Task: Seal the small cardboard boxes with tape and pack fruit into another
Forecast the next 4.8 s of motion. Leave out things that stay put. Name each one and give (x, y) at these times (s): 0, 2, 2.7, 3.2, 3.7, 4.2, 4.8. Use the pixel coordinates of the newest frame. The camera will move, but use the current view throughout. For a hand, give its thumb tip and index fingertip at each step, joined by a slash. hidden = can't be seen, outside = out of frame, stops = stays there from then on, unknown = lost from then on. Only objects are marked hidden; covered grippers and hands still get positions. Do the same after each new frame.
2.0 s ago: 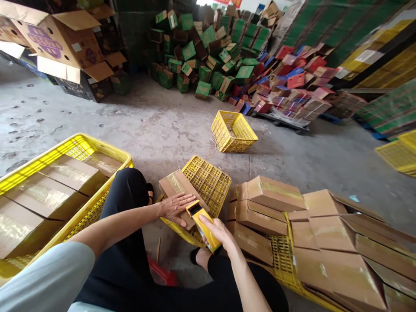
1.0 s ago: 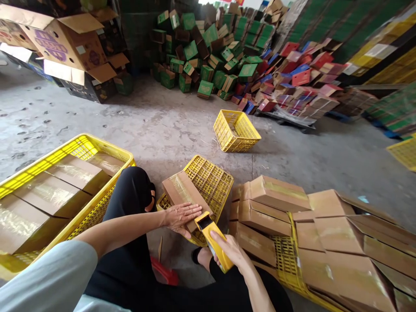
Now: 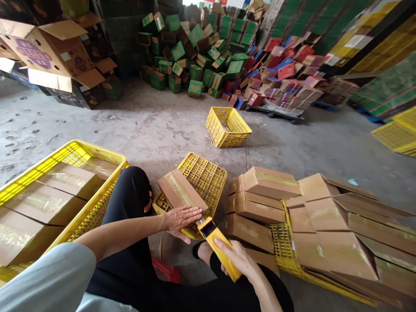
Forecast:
small brown cardboard box: (183, 195) (196, 220) (175, 199) (178, 195) (180, 194) (181, 195) (186, 191)
yellow tape dispenser: (220, 249) (245, 265) (206, 211) (210, 217) (209, 218) (215, 229) (221, 239)
left hand: (190, 242)/(202, 215) (180, 183)/(183, 189) (181, 202)/(197, 183) (179, 199)/(195, 180) (181, 215)/(200, 188) (181, 219)/(201, 192) (184, 220)/(203, 195)
right hand: (217, 237)/(217, 251) (230, 245)/(244, 266) (200, 198)/(205, 217) (205, 203)/(211, 222) (206, 203)/(210, 224) (210, 213)/(216, 232) (216, 222)/(217, 239)

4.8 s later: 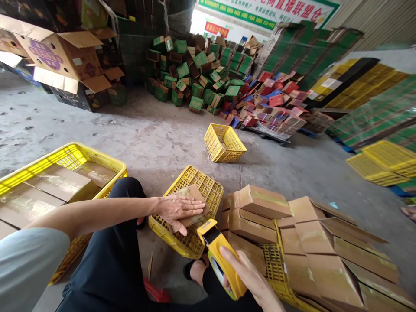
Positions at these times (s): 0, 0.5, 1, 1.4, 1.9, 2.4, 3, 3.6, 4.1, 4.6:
small brown cardboard box: (188, 206) (188, 208) (188, 206) (190, 214) (186, 211) (185, 231) stops
yellow tape dispenser: (222, 259) (216, 259) (223, 271) (214, 263) (215, 250) (196, 230) (191, 223) (192, 224) (192, 225) (195, 228)
left hand: (185, 237)/(204, 212) (189, 244)/(208, 220) (188, 237)/(206, 220) (190, 208)/(195, 187) (179, 187)/(182, 197) (167, 194)/(172, 204) (171, 223)/(177, 204) (171, 229)/(177, 204) (172, 240)/(180, 209) (172, 238)/(180, 209)
right hand: (218, 242)/(217, 259) (213, 243)/(213, 262) (222, 254)/(217, 273) (211, 247)/(212, 267) (211, 237)/(214, 253) (192, 219)/(193, 234) (183, 211)/(187, 225) (185, 214)/(190, 228) (186, 214)/(191, 229) (188, 218)/(193, 233)

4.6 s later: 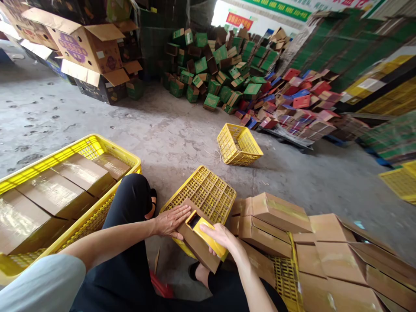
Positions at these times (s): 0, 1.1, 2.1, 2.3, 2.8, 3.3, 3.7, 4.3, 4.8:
yellow tape dispenser: (207, 235) (218, 248) (222, 252) (223, 254) (223, 254) (227, 260) (231, 266) (230, 266) (237, 274)
left hand: (182, 242)/(192, 212) (187, 246)/(197, 218) (189, 255)/(202, 225) (192, 257)/(204, 226) (193, 261)/(206, 228) (196, 267)/(209, 233) (194, 266)/(208, 235) (197, 269)/(211, 238) (195, 260)/(210, 236)
right hand: (201, 224)/(205, 240) (212, 234)/(215, 252) (217, 240)/(221, 260) (216, 240)/(221, 259) (216, 240)/(220, 261) (220, 246)/(226, 264) (223, 251)/(228, 269) (223, 253)/(228, 270) (231, 260)/(234, 276)

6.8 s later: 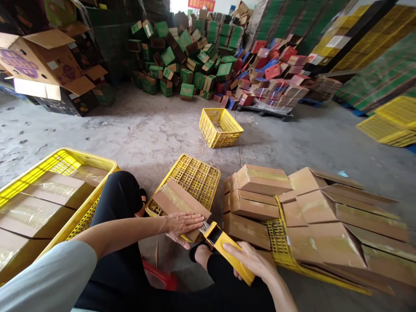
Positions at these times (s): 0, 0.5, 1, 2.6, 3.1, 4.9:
yellow tape dispenser: (229, 252) (230, 255) (246, 276) hidden (213, 234) (198, 187)
left hand: (191, 248)/(204, 224) (197, 256)/(211, 230) (191, 258)/(209, 232) (190, 258)/(206, 230) (192, 255)/(206, 228) (165, 178)/(169, 183)
right hand: (223, 242)/(229, 255) (223, 244)/(229, 256) (239, 266)/(248, 284) unknown

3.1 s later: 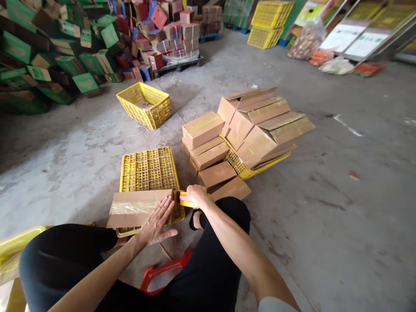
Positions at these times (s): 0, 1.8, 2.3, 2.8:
small brown cardboard box: (140, 209) (149, 203) stops
yellow tape dispenser: (188, 199) (153, 173) stops
left hand: (177, 232)/(174, 203) (107, 195)/(122, 192) (104, 197)/(123, 196) (105, 197)/(120, 194)
right hand: (181, 196)/(187, 194) (175, 177)/(171, 181) (176, 179)/(170, 180) (172, 178)/(169, 183)

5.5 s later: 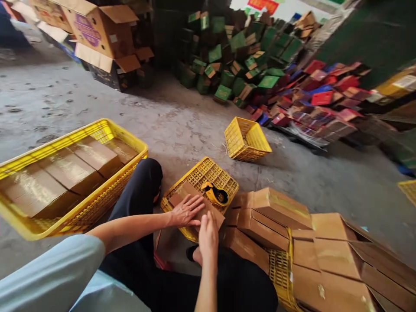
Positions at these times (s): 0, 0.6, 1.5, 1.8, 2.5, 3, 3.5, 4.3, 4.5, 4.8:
left hand: (200, 226)/(205, 206) (188, 210)/(192, 197) (185, 206)/(189, 193) (189, 223)/(193, 206) (186, 220)/(192, 207) (182, 211)/(187, 201) (181, 210)/(188, 201) (187, 210)/(193, 200) (187, 208)/(192, 197) (187, 205)/(192, 193)
right hand: (201, 215)/(205, 211) (190, 210)/(199, 205) (201, 221)/(212, 215) (192, 226)/(205, 220) (188, 223)/(192, 211) (185, 218)/(187, 203) (186, 215)/(189, 203) (200, 220)/(208, 211) (205, 223)/(215, 217) (208, 227)/(221, 223)

